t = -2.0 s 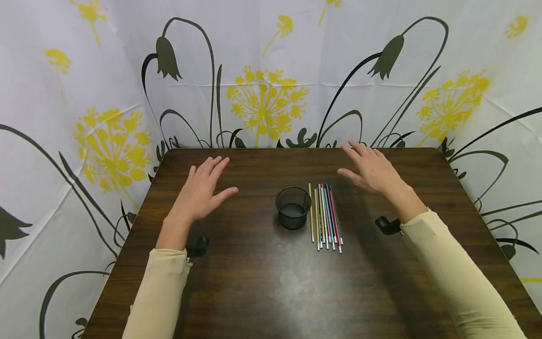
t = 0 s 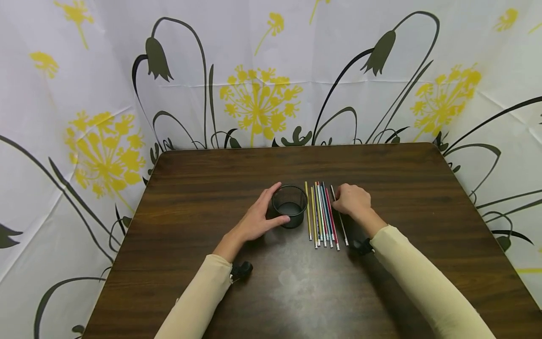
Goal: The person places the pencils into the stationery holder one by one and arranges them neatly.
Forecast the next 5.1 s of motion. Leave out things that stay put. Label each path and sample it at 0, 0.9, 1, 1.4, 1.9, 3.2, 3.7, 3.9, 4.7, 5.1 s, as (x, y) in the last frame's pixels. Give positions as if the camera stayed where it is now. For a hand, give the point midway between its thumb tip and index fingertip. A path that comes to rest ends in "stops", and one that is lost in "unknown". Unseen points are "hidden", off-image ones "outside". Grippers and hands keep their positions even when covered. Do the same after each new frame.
black pencil: (340, 216) (342, 192) (338, 181) (321, 170) (299, 188) (291, 190) stops
right hand: (325, 202) (328, 177) (326, 168) (312, 158) (289, 183) (280, 185) (279, 182) (279, 181) (279, 181) (287, 176)

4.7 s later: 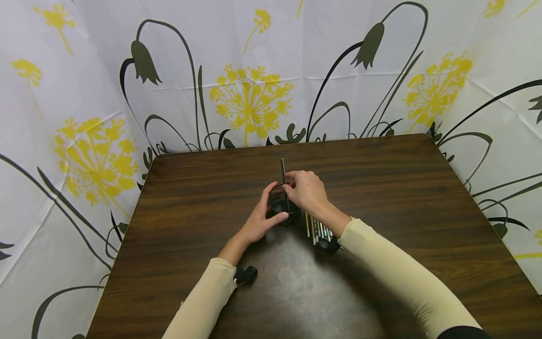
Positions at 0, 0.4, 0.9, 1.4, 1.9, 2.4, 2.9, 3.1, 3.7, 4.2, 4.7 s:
red pencil: (329, 217) (329, 217) (329, 217) (330, 215) (333, 217) (339, 218) (340, 202) (334, 188) (308, 175) (300, 185) (295, 193)
right hand: (274, 180) (281, 174) (313, 185) (316, 198) (318, 199) (322, 202) (323, 184) (320, 171) (298, 161) (289, 174) (285, 184)

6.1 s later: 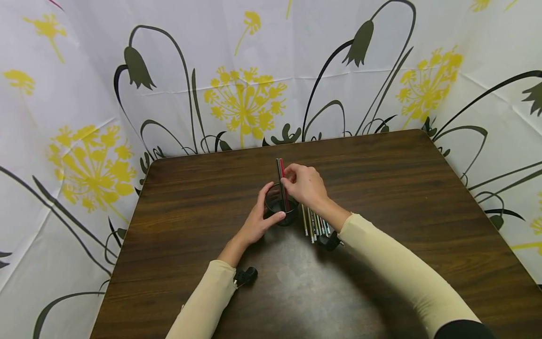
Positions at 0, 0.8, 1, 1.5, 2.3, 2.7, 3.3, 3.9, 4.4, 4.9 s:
dark blue pencil: (322, 206) (322, 206) (322, 206) (322, 206) (325, 205) (326, 206) (330, 209) (321, 177) (292, 174) (280, 189)
right hand: (273, 177) (273, 177) (274, 177) (303, 183) (311, 196) (314, 197) (318, 198) (309, 166) (283, 165) (269, 186)

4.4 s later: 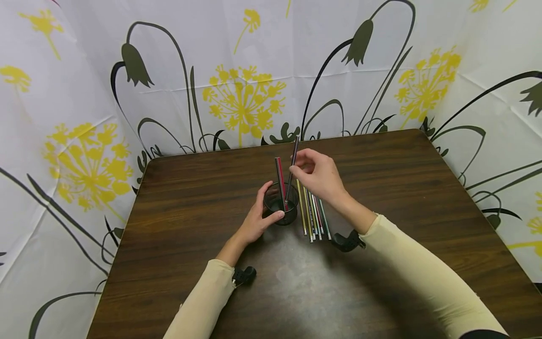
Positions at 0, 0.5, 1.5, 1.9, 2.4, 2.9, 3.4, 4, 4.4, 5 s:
dark blue pencil: (291, 173) (280, 188) stops
right hand: (282, 164) (268, 185) (268, 185) (268, 183) (268, 185) (267, 187) (269, 187) (307, 190) (308, 194) (314, 197)

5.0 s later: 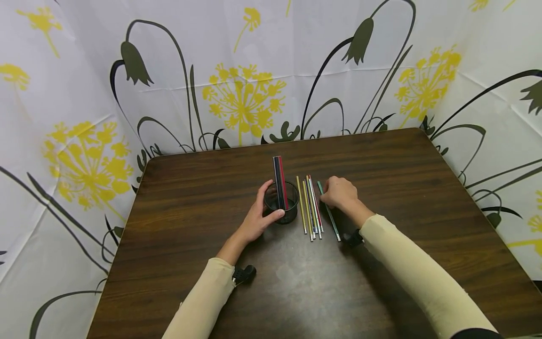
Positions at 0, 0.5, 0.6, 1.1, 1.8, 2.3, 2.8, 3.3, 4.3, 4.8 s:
teal green pencil: (329, 212) (328, 198) (326, 191) (306, 168) (291, 179) (289, 188) (288, 186) stops
right hand: (314, 196) (315, 182) (313, 175) (298, 153) (281, 169) (278, 179) (277, 177) (275, 175) (286, 172) (304, 190)

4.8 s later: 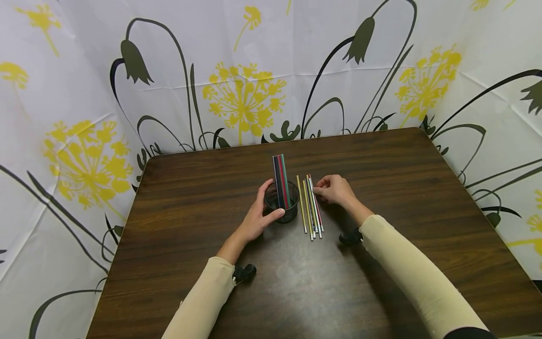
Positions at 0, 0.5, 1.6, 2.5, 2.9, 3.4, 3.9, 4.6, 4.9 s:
red pencil: (318, 203) (318, 202) (325, 204) (303, 170) (292, 184) (289, 186) (287, 183) stops
right hand: (304, 189) (305, 191) (313, 193) (295, 162) (282, 177) (279, 180) (276, 178) stops

